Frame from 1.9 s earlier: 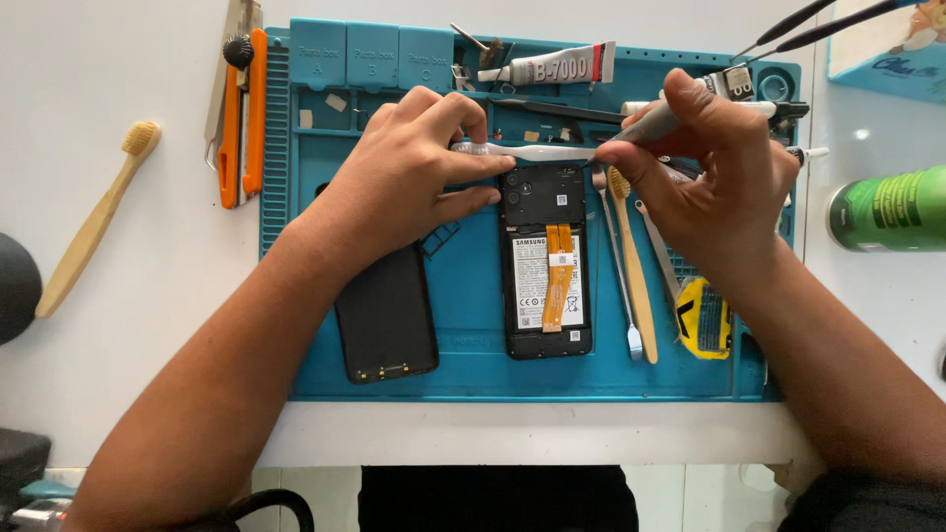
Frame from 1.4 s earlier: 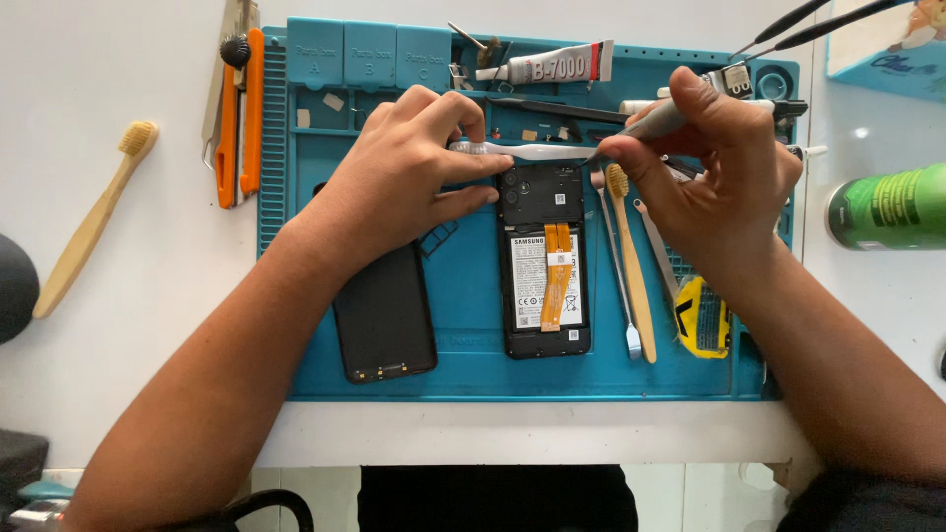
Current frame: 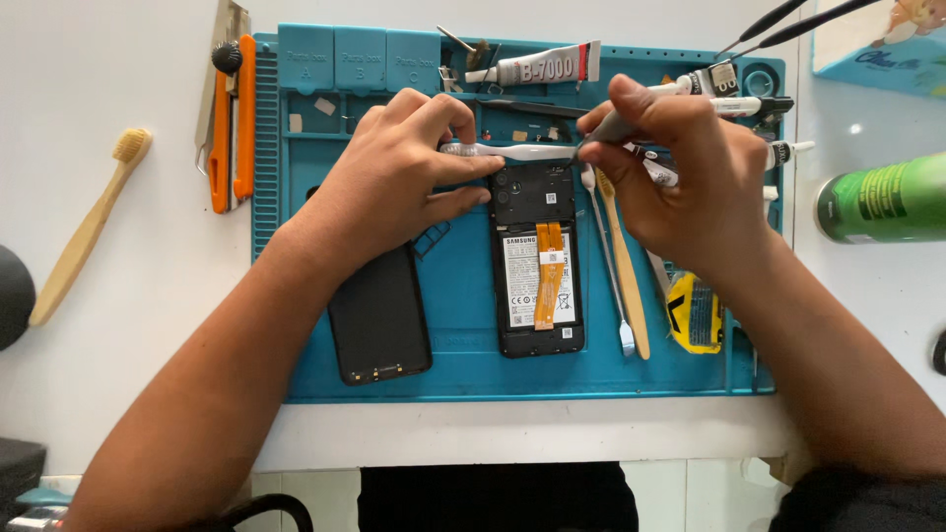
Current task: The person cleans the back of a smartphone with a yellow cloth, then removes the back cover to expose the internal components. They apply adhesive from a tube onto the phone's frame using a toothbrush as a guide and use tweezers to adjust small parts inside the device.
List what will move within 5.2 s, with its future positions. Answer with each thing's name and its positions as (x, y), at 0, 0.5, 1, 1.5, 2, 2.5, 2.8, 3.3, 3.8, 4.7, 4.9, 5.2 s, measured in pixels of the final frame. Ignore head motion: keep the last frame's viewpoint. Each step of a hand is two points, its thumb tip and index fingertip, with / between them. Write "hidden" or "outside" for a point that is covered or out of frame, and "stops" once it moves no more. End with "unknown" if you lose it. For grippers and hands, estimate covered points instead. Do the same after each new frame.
grey precision screwdriver: (609, 129) (617, 127) (621, 128) (623, 127) (624, 127) (627, 128) (626, 132) (663, 108) (665, 164) (641, 179) (627, 189) (618, 187)
right hand: (589, 160)/(622, 103) (626, 145)/(633, 96) (644, 141)/(642, 100) (587, 155)/(646, 106) (583, 186)/(651, 97) (615, 161)/(658, 94) (591, 175)/(653, 102) (625, 140)/(711, 66) (625, 196)/(697, 129) (609, 213)/(664, 156) (597, 223)/(656, 165) (592, 223)/(635, 163)

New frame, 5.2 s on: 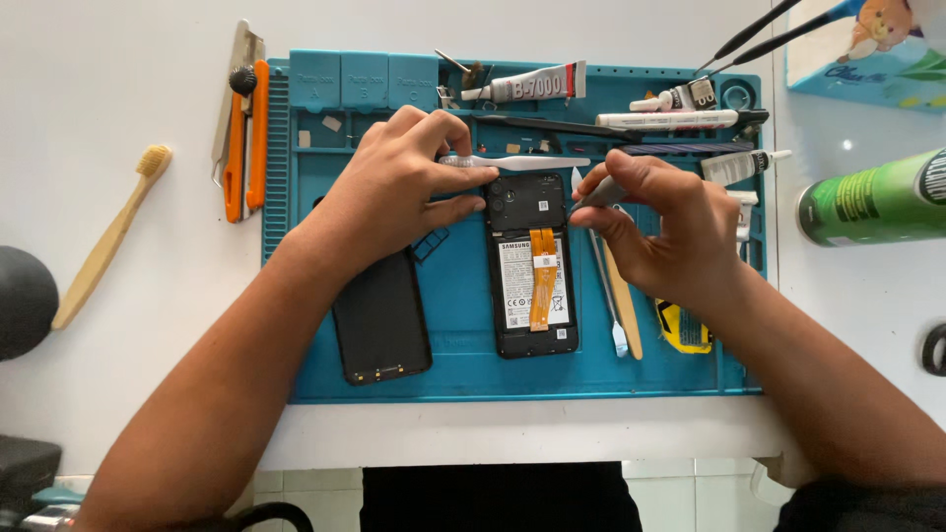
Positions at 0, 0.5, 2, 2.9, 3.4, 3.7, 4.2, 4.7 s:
right hand: (581, 228)/(617, 170) (588, 225)/(631, 154) (589, 216)/(608, 168) (585, 227)/(617, 171) (613, 216)/(632, 161) (612, 214)/(629, 162) (590, 212)/(630, 144) (579, 222)/(634, 138)

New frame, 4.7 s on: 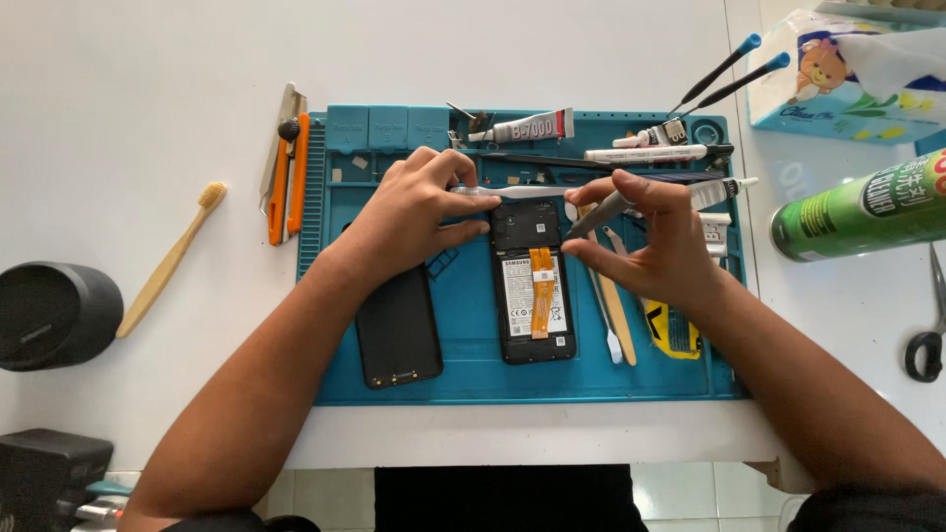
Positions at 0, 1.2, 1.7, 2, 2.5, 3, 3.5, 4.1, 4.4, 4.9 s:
grey precision screwdriver: (600, 213) (536, 197) (528, 214) (525, 215) (506, 222) (504, 235) (505, 229) (513, 221) stops
left hand: (482, 226)/(493, 202) (484, 223)/(491, 209) (485, 221)/(485, 207) (485, 222)/(485, 207) (489, 227)/(488, 207) (485, 222)/(489, 207) (468, 204)/(479, 200) (466, 198)/(479, 188) (465, 197)/(477, 187) (382, 114)/(410, 111)
right hand: (572, 241)/(613, 168) (523, 233)/(540, 170) (519, 244)/(533, 174) (516, 247)/(521, 176) (510, 238)/(493, 197) (496, 263)/(486, 218) (507, 245)/(495, 208) (507, 245)/(502, 198) (510, 237)/(500, 201) (503, 255)/(511, 204)

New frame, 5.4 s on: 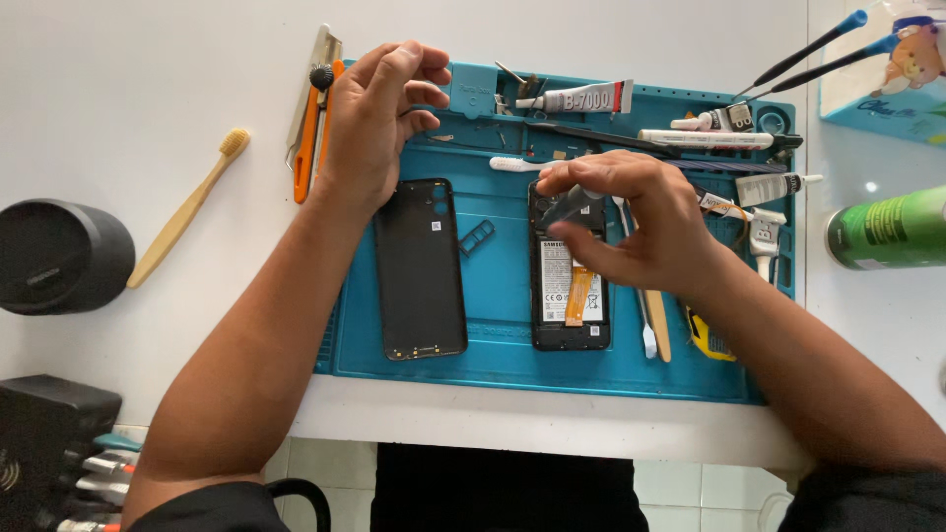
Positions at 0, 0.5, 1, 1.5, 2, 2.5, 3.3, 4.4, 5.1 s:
grey precision screwdriver: (568, 202) (568, 201) (566, 197) (568, 195) (597, 163) (582, 153) (566, 160) (566, 145) (568, 149)
left hand: (408, 56)/(443, 63) (410, 57)/(444, 66) (410, 58)/(446, 66) (422, 61)/(455, 73) (479, 108)/(492, 104) (483, 134)/(498, 133) (483, 132)/(496, 129) (483, 129)/(497, 126) (563, 178)/(562, 155)
right hand: (554, 239)/(575, 181) (593, 212)/(581, 176) (570, 219)/(578, 164) (557, 237)/(578, 163) (579, 198)/(617, 124) (560, 182)/(596, 115) (574, 184)/(573, 127) (565, 172)/(572, 108) (580, 146)/(573, 113)

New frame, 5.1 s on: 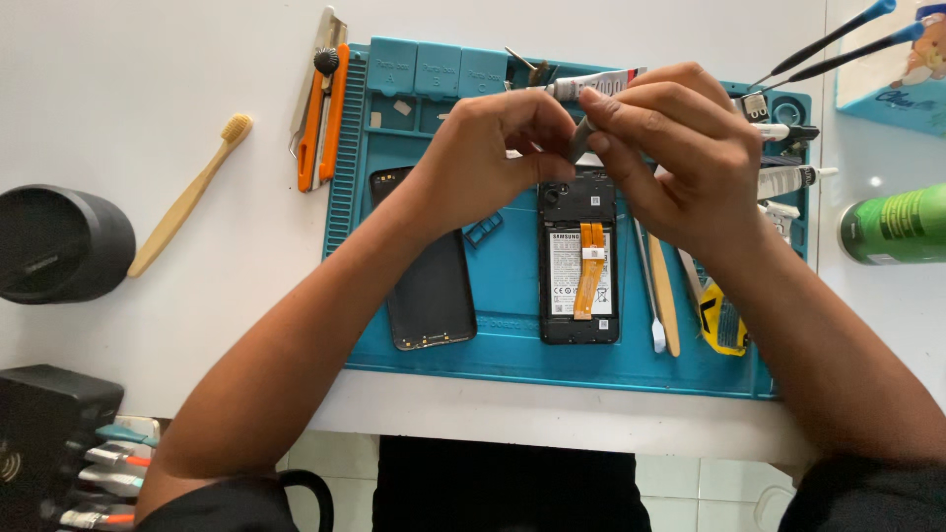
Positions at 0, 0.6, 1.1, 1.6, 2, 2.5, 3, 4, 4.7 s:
grey precision screwdriver: (581, 137) (579, 142) (580, 144) (581, 145) (584, 147) (598, 131) (597, 127) (582, 135) (573, 137)
left hand: (574, 168)/(574, 144) (506, 139)/(517, 54) (462, 100)/(470, 62) (460, 100)/(469, 73) (460, 100)/(469, 75) (460, 102)/(468, 81) stops
right hand: (594, 135)/(588, 101) (559, 168)/(584, 115) (552, 196)/(586, 116) (596, 172)/(594, 117) (555, 196)/(598, 112) (570, 165)/(614, 99) (569, 155)/(617, 88) (562, 165)/(597, 105) (549, 184)/(587, 108)

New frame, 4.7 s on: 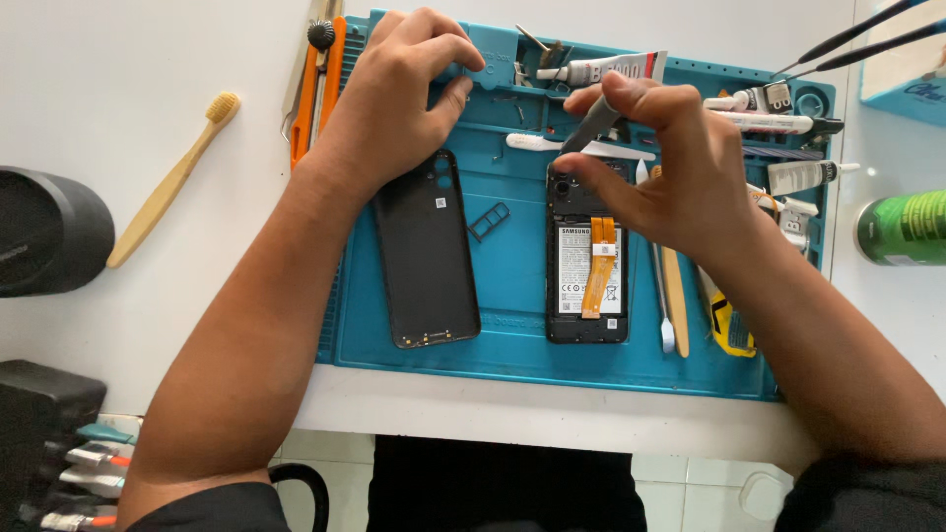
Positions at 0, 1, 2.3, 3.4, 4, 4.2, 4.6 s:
right hand: (562, 174)/(610, 93) (561, 174)/(607, 100) (617, 137)/(620, 92) (572, 159)/(617, 95) (577, 153)/(621, 89) (589, 163)/(627, 93) (576, 163)/(629, 91)

